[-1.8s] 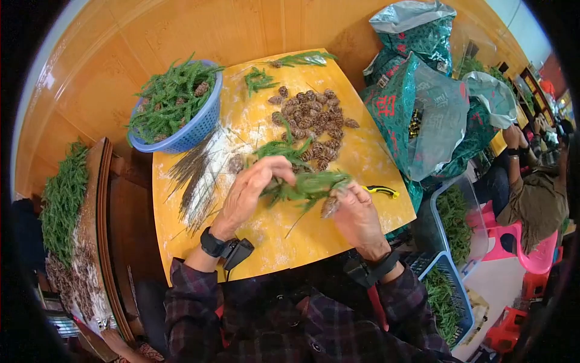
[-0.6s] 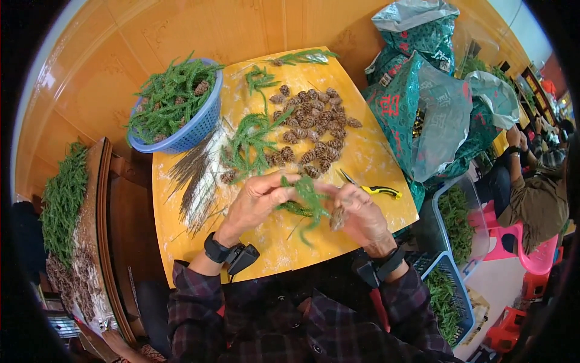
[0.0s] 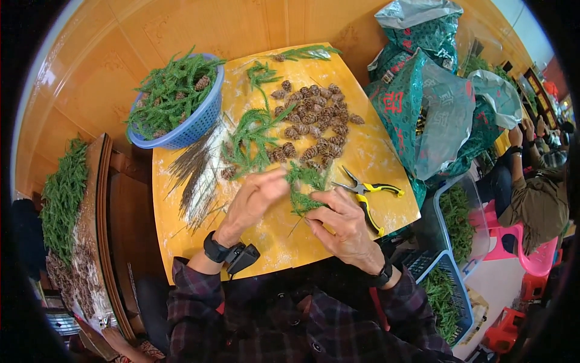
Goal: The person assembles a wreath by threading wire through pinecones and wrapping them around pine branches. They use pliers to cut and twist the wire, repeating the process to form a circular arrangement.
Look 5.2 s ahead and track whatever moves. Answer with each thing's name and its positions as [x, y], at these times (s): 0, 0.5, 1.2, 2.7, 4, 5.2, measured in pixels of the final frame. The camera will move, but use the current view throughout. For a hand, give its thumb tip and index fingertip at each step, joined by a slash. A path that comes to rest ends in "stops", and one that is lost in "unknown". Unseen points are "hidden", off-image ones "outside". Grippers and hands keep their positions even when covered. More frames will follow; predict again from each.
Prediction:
green pine sprig with wired pinecone: [305, 189] [309, 192] [302, 210] [308, 213] [300, 209] [305, 208]
left hand: [287, 180]/[293, 178] [285, 189]/[296, 184] [292, 192]/[300, 197] [290, 185]/[298, 183] [291, 187]/[297, 181] [287, 176]/[298, 173]
right hand: [313, 220]/[313, 215] [347, 194]/[343, 196] [325, 225]/[321, 222] [334, 233]/[331, 232] [331, 216]/[330, 218] [332, 200]/[329, 206]

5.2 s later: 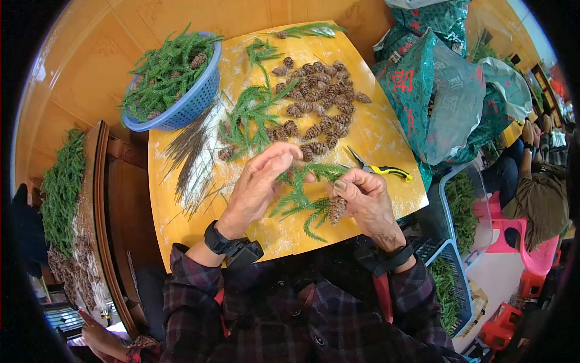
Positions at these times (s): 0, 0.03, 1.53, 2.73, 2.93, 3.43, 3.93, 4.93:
green pine sprig with wired pinecone: [308, 191] [308, 191] [316, 181] [316, 180] [311, 183] [312, 195] [308, 202] [316, 195]
left hand: [289, 156]/[301, 152] [290, 155]/[302, 153] [301, 177]/[309, 177] [300, 178]/[305, 158] [296, 179]/[301, 165] [300, 183]/[306, 176] [303, 190]/[306, 195] [302, 190]/[310, 182]
right hand: [338, 182]/[334, 189] [339, 181]/[335, 189] [344, 180]/[342, 184] [325, 199]/[331, 196] [323, 202]/[328, 199] [324, 205]/[329, 206] [322, 205]/[328, 204] [335, 192]/[333, 199]

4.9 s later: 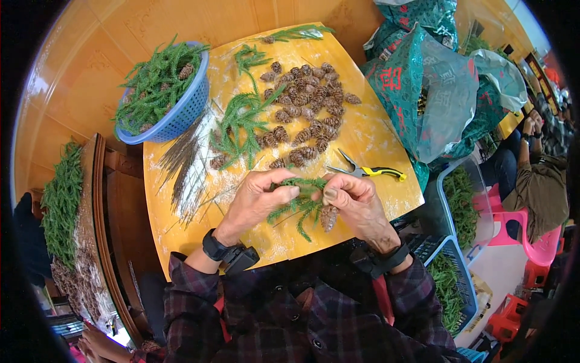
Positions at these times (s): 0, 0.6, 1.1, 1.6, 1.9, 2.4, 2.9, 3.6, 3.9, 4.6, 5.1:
green pine sprig with wired pinecone: [306, 200] [305, 191] [307, 191] [308, 194] [306, 200] [303, 208] [312, 228] [319, 217] [318, 222] [311, 242] [311, 230]
left hand: [293, 195]/[301, 187] [297, 188]/[297, 182] [301, 193]/[303, 185] [305, 196]/[306, 191] [312, 205]/[312, 206] [309, 208]/[308, 212] [312, 229]/[313, 230] [315, 214]/[319, 210] [313, 217]/[314, 219] [307, 227]/[314, 229] [310, 221]/[312, 224]
right hand: [325, 196]/[323, 202] [321, 194]/[326, 195] [322, 193]/[328, 192] [322, 193]/[328, 193] [323, 194]/[327, 192] [322, 198]/[321, 184] [314, 212]/[318, 208] [320, 197]/[324, 198] [320, 209]/[321, 206] [317, 230]/[320, 219] [320, 213]/[319, 204]

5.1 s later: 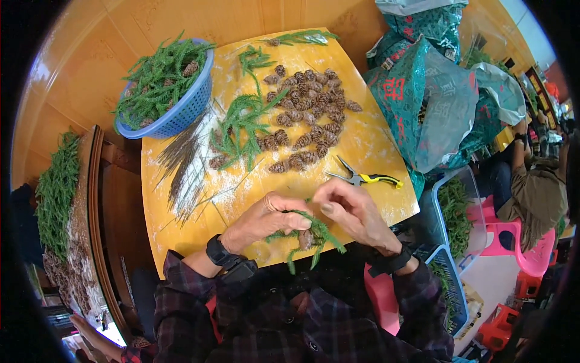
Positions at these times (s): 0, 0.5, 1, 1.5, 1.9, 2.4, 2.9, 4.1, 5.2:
green pine sprig with wired pinecone: [309, 234] [307, 260] [310, 246] [314, 244] [312, 257] [315, 249] [315, 226] [313, 207] [310, 214]
yellow-handled pliers: [359, 180] [359, 180] [359, 180] [359, 180] [359, 180] [359, 180] [359, 180] [370, 213] [337, 238]
left hand: [309, 226]/[310, 228] [309, 245]/[316, 246] [312, 233]/[317, 236] [317, 238]/[320, 241] [313, 241]/[321, 244] [317, 238]/[324, 241] [313, 214]/[317, 216] [307, 205]/[310, 200] [307, 217]/[310, 206]
right hand: [318, 218]/[319, 209] [319, 241]/[319, 233] [324, 221]/[325, 214] [322, 231]/[331, 229] [326, 228]/[329, 222] [324, 235]/[337, 229] [358, 206]/[366, 172] [364, 230]/[374, 215] [337, 258]/[346, 250]

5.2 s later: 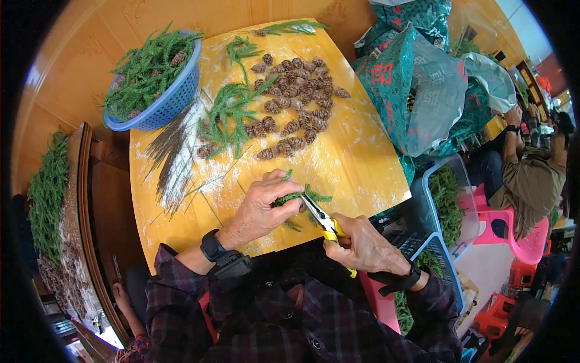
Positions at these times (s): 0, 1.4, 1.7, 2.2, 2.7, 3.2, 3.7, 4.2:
green pine sprig with wired pinecone: [299, 201] [303, 213] [302, 213] [304, 208] [298, 197] [298, 201] [297, 203] [298, 195]
yellow-handled pliers: [328, 224] [338, 200] [338, 197] [339, 200] [339, 208] [342, 206] [337, 209] [343, 193]
right hand: [329, 244]/[337, 236] [337, 213]/[354, 201] [337, 211]/[353, 198] [339, 213]/[351, 195] [337, 227]/[349, 226] [341, 224]/[353, 222] [340, 227]/[351, 220] [341, 210]/[349, 206]

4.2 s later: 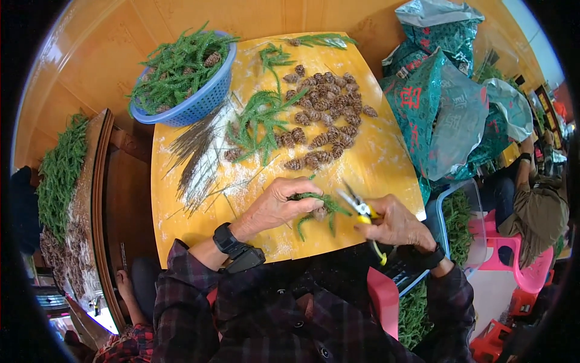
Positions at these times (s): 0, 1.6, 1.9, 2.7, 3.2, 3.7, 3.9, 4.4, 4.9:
green pine sprig with wired pinecone: [319, 207] [315, 203] [317, 199] [316, 187] [248, 120] hidden hidden hidden hidden
yellow-handled pliers: [362, 210] [373, 183] stops
left hand: [318, 205]/[321, 202] [302, 203]/[316, 193] [306, 191]/[316, 174] [312, 189]/[316, 167] [247, 137]/[265, 132] [277, 151]/[283, 150] [234, 137]/[229, 135] [209, 144]/[206, 146] [182, 131]/[187, 133]
right hand: [359, 225]/[366, 222] [320, 199]/[319, 195] [317, 196]/[316, 191] [318, 182]/[321, 174] [276, 91]/[268, 100] [257, 102]/[252, 108] [300, 153]/[290, 156] [316, 172]/[307, 178] [312, 176]/[304, 184]

